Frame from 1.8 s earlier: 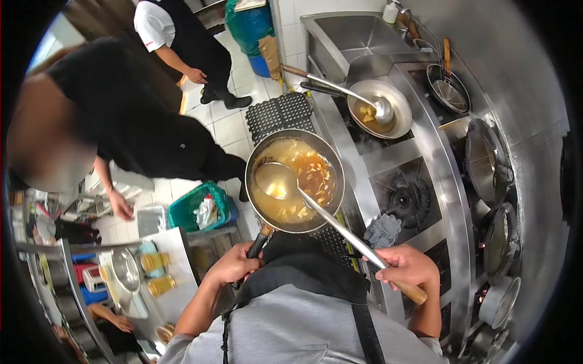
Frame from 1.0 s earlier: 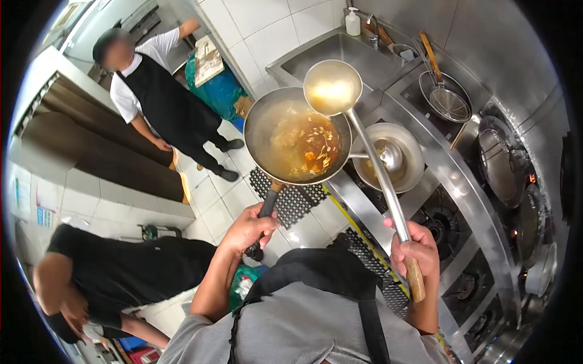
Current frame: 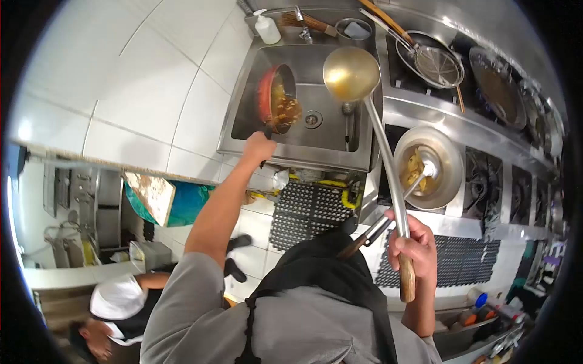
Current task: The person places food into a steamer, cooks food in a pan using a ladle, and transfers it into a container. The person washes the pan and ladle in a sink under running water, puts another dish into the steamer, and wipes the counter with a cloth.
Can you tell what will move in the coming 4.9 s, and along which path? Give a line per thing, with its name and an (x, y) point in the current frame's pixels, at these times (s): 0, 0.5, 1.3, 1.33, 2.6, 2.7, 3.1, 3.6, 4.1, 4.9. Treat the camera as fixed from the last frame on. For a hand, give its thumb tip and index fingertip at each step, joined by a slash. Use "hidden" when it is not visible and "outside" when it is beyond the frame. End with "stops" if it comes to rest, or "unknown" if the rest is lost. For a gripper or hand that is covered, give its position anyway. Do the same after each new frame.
red frying pan with black handle: (278, 99) (299, 102) (310, 115) (311, 115) (312, 121) (312, 119) (315, 123) (321, 108) (318, 102) (318, 102)
long steel ladle with wooden handle: (384, 150) (347, 129) (310, 102) (311, 101) (308, 94) (309, 92) (314, 89) (309, 83) (306, 93) (313, 99)
left hand: (271, 144)/(266, 148) (289, 126)/(285, 130) (291, 144)/(286, 148) (293, 144)/(288, 147) (276, 154)/(274, 156) (277, 153)/(275, 156) (285, 157)/(281, 153) (293, 132)/(289, 130) (296, 76)/(297, 77) (324, 62)/(321, 70)
right hand: (398, 243)/(388, 213) (340, 184)/(337, 173) (304, 111)/(304, 117) (306, 111)/(305, 117) (312, 103)/(308, 106) (313, 100)/(307, 102) (317, 98)/(312, 98) (314, 92)/(308, 93) (308, 121)/(315, 110) (321, 124)/(326, 108)

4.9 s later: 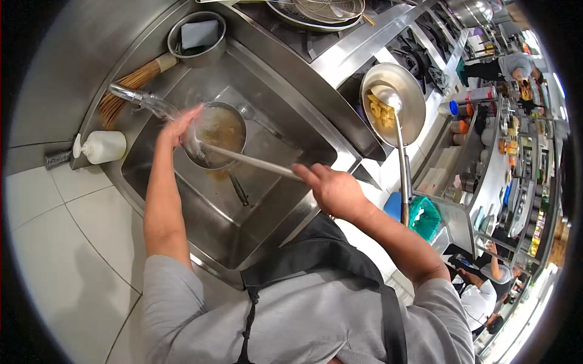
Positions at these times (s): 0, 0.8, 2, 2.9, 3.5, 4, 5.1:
long steel ladle with wooden handle: (254, 162) (264, 160) (263, 174) (265, 152) (253, 144) (254, 148) (246, 165)
left hand: (201, 106)/(199, 113) (190, 113)/(206, 114) (211, 109)/(213, 123) (198, 100)/(207, 106) (194, 108)/(198, 111) (198, 118)/(204, 124) (191, 124)/(192, 123)
right hand: (319, 187)/(302, 168) (322, 196)/(316, 178) (325, 206)/(316, 189) (338, 183)/(326, 164) (300, 181)/(292, 158) (285, 175)/(263, 188) (265, 182)/(251, 198)

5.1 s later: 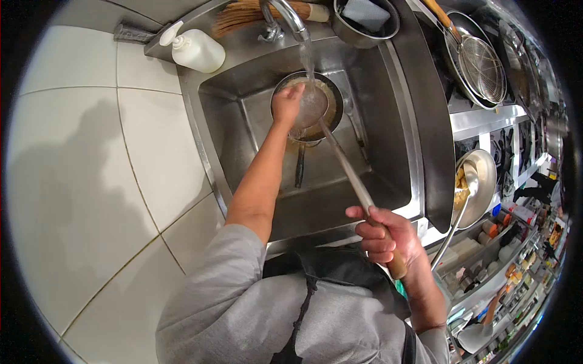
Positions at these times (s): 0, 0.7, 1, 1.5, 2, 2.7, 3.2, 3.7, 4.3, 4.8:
long steel ladle with wooden handle: (346, 167) (342, 128) (320, 112) (332, 145) (368, 162) (382, 175) (390, 175) (401, 183) (422, 284) (446, 332)
left hand: (301, 86)/(301, 85) (290, 99)/(311, 107) (316, 85)/(317, 90) (325, 96)/(327, 106) (320, 130)/(316, 125) (357, 134)/(357, 134) (365, 137)/(365, 136) (300, 86)/(301, 78) (281, 64)/(282, 44) (443, 250)/(441, 235)
right hand: (375, 207)/(353, 212) (361, 144)/(342, 154) (307, 114)/(312, 122) (330, 176)/(335, 179) (372, 219)/(373, 215) (390, 257)/(389, 246) (395, 259)/(395, 246) (418, 263)/(399, 255) (416, 316)/(411, 311) (424, 360)/(424, 351)

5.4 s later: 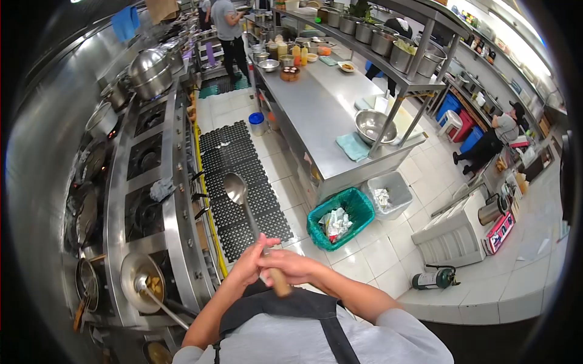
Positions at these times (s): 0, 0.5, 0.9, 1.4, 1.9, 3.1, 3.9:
long steel ladle with wooden handle: (252, 225) (207, 182) (211, 144) (223, 116) (208, 93) (230, 33) (270, 23)
light teal cleaning cloth: (353, 147) (350, 141) (329, 151) (341, 108) (297, 93) (304, 81) (304, 81)
left hand: (267, 241)/(274, 244) (207, 193)/(212, 195) (206, 151)/(210, 155) (218, 119)/(222, 127) (209, 94)/(214, 99) (202, 77)/(203, 83) (189, 95)/(189, 101)
right hand: (260, 256)/(258, 263) (338, 140)/(342, 137) (321, 149)/(326, 143) (336, 103)/(344, 102) (293, 98)/(297, 92) (225, 41)/(226, 43) (274, 19)/(274, 21)

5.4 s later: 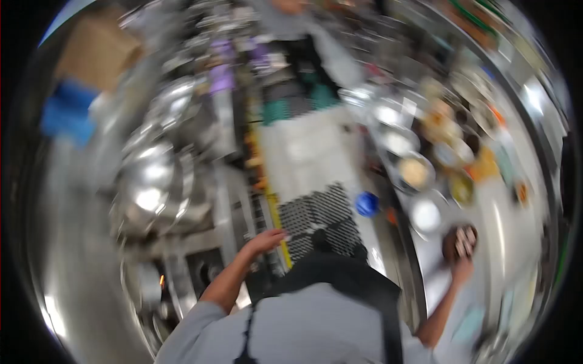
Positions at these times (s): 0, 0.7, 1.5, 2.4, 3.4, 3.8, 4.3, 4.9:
bamboo basket of dumplings: (460, 244) (372, 200) (170, 135) hidden hidden hidden hidden hidden
domed steel steamer lid: (148, 187) (147, 179) (134, 184) (128, 183) (148, 185) stops
left hand: (284, 235)/(286, 235) (123, 169)/(120, 168) (91, 184)/(94, 180) (88, 184)/(91, 182) (335, 294)/(340, 295) (375, 292)/(377, 287) (387, 305)/(386, 302) (409, 338)/(407, 333)
right hand: (459, 259)/(460, 262) (380, 196)/(385, 186) (157, 123)/(163, 122) (142, 165)/(148, 162) (262, 182)/(259, 179) (252, 231)/(246, 228) (281, 313)/(276, 312) (302, 362)/(302, 361)

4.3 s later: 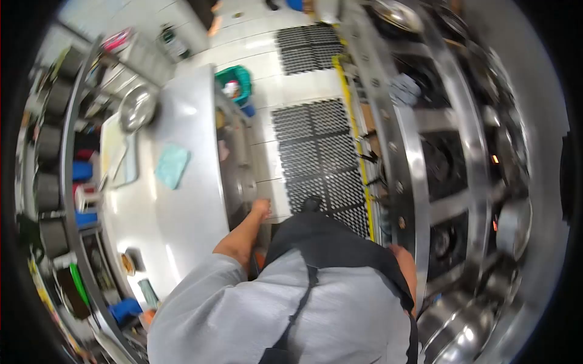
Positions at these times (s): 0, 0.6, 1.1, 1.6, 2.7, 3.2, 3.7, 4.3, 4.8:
light teal cleaning cloth: (171, 166) (171, 166) (173, 154) (157, 140) (178, 265) (191, 160) (226, 275) (190, 261) hidden
left hand: (271, 199)/(272, 200) (242, 185)/(245, 186) (169, 149)/(160, 157) (160, 131)/(147, 140) (171, 255)/(168, 269) (198, 147)/(179, 154) (224, 263)/(212, 276) (188, 246)/(180, 262) unknown
right hand: (385, 253)/(390, 246) (374, 158)/(374, 152) (331, 115)/(331, 112) (328, 106)/(332, 104) (305, 93)/(307, 91) (296, 94)/(299, 93) (311, 98)/(313, 97) (325, 96)/(329, 95) (325, 103)/(329, 105)

